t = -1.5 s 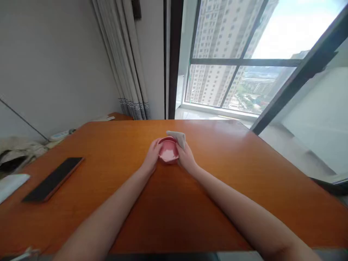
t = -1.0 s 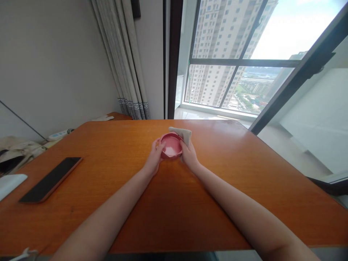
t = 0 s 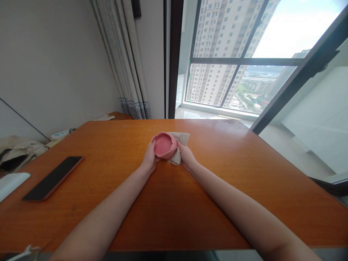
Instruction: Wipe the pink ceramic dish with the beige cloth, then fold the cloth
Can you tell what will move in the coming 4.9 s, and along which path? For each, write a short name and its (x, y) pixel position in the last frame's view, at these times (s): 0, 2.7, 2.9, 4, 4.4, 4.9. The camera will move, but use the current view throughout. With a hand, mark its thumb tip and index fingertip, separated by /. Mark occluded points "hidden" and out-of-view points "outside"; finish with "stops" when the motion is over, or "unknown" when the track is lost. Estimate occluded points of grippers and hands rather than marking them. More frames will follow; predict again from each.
pink ceramic dish: (165, 146) (216, 141) stops
beige cloth: (179, 145) (163, 158) (165, 161) (164, 161) (166, 162) (164, 159)
left hand: (156, 139)/(159, 139) (177, 164)/(177, 158) (174, 162)/(169, 164) (142, 148)/(141, 148) (145, 149)/(145, 150) (143, 155)/(139, 147)
right hand: (176, 140)/(172, 140) (223, 139)/(222, 139) (223, 139)/(222, 138) (186, 163)/(181, 161) (186, 151)/(184, 149) (185, 153)/(188, 146)

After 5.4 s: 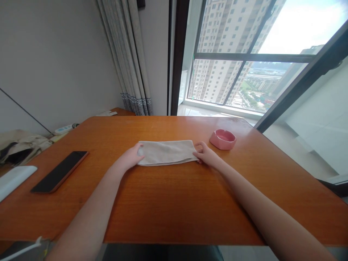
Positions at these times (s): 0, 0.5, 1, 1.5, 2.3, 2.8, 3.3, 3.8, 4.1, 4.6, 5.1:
beige cloth: (167, 153) (169, 149) (169, 150) (170, 150) (170, 152) (166, 151) (159, 150) (161, 151) (161, 151) (177, 159) (217, 169)
left hand: (144, 155)/(143, 146) (145, 151)/(141, 148) (144, 154)/(143, 151) (150, 159)/(150, 156) (168, 154)/(168, 146) (146, 151)/(140, 155) (149, 141)/(148, 139) (164, 152)/(170, 149) (172, 153)/(173, 145) (171, 155)/(171, 146) (169, 159)/(169, 151)
right hand: (194, 154)/(194, 147) (195, 152)/(196, 148) (194, 153)/(192, 150) (197, 156)/(193, 155) (180, 150)/(181, 142) (181, 150)/(185, 142) (180, 153)/(179, 147) (180, 154)/(179, 148) (180, 154)/(179, 148) (176, 156)/(171, 147) (222, 177)/(210, 164)

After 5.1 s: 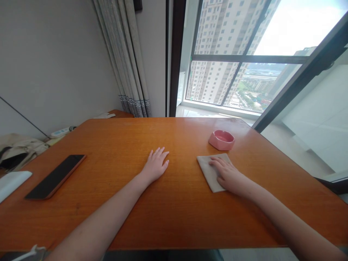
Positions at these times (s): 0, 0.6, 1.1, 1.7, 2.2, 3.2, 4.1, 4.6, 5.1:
pink ceramic dish: (221, 140) (221, 140) (221, 140) (221, 140) (221, 140) (180, 142) (110, 143) stops
beige cloth: (217, 171) (258, 179) (258, 179) (258, 179) (258, 179) (258, 179) (258, 179) (244, 178) (172, 171)
left hand: (168, 161)/(168, 153) (175, 156)/(176, 157) (174, 158)/(177, 157) (173, 159)/(177, 158) (174, 159)/(177, 159) (176, 160)/(179, 154) (119, 148)/(113, 146) (122, 146)/(115, 137) (183, 181)/(186, 165)
right hand: (222, 178)/(210, 166) (180, 159)/(172, 148) (175, 156)/(169, 152) (174, 156)/(167, 151) (174, 156)/(167, 151) (184, 156)/(184, 158) (224, 149)/(223, 149) (229, 165)/(225, 164) (193, 147)/(191, 144)

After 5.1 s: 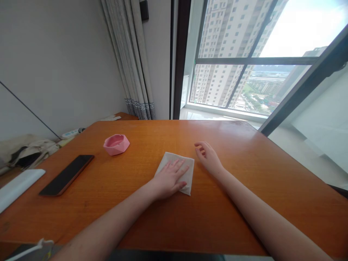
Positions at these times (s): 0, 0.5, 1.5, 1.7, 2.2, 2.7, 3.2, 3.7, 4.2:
pink ceramic dish: (116, 144) (116, 144) (116, 144) (116, 144) (116, 144) (116, 144) (116, 144) (118, 144) (178, 153)
beige cloth: (176, 172) (116, 181) (96, 180) stops
left hand: (186, 183)/(189, 167) (121, 187)/(127, 177) (179, 152)/(181, 151) (178, 153)/(179, 155) (178, 154)/(178, 155) (178, 152)/(178, 154) (122, 144)/(112, 135) (125, 148)/(121, 146) (181, 166)/(178, 162)
right hand: (196, 150)/(194, 147) (192, 158)/(186, 153) (180, 151)/(176, 147) (179, 152)/(175, 149) (179, 152)/(176, 150) (179, 152)/(175, 149) (180, 152)/(176, 147) (183, 147)/(180, 144) (183, 141)/(177, 143)

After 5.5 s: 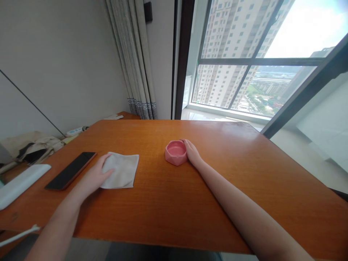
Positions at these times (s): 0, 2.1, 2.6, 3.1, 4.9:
pink ceramic dish: (177, 152) (170, 142) (168, 144) (167, 144) hidden
beige cloth: (120, 170) (181, 146) (178, 150) (177, 150) (173, 158)
left hand: (115, 168)/(112, 155) (166, 145)/(161, 137) (165, 145)/(159, 135) (164, 146)/(159, 134) unknown
right hand: (184, 140)/(179, 140) (171, 155)/(169, 156) (171, 157)/(170, 159) stops

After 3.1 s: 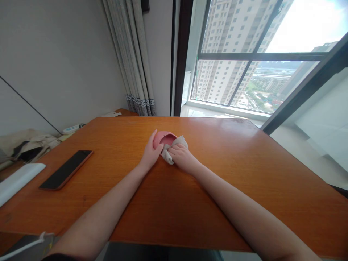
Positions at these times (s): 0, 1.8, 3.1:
beige cloth: (176, 147) (171, 155) (169, 155)

